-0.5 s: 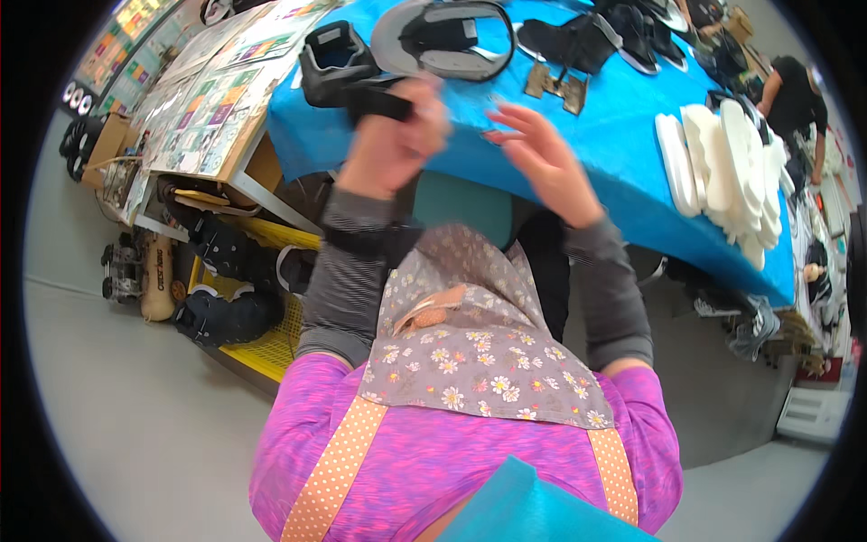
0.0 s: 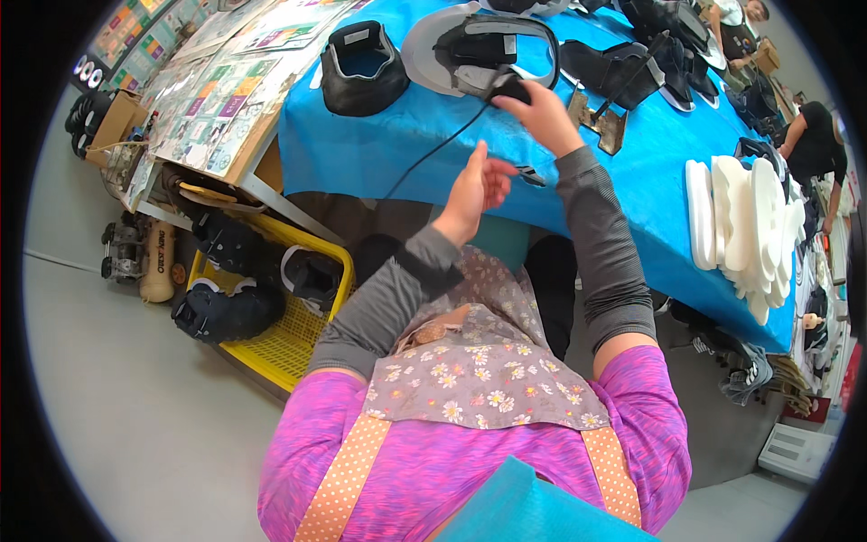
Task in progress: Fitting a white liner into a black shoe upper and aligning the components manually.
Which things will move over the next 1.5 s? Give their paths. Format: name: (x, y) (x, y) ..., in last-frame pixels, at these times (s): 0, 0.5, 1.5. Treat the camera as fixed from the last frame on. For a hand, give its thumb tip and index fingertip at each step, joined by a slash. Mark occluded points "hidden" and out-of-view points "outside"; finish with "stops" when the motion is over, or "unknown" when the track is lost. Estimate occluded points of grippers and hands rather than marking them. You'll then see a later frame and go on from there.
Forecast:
black wrist device with strap and cable: (509, 89) (539, 121) hidden
black fabric strap: (427, 270) (399, 191) (493, 82)
left hand: (481, 140)/(512, 170) (413, 84)/(426, 89) (490, 171)/(483, 129)
right hand: (493, 95)/(505, 89) (394, 214)/(407, 173) (482, 101)/(500, 64)

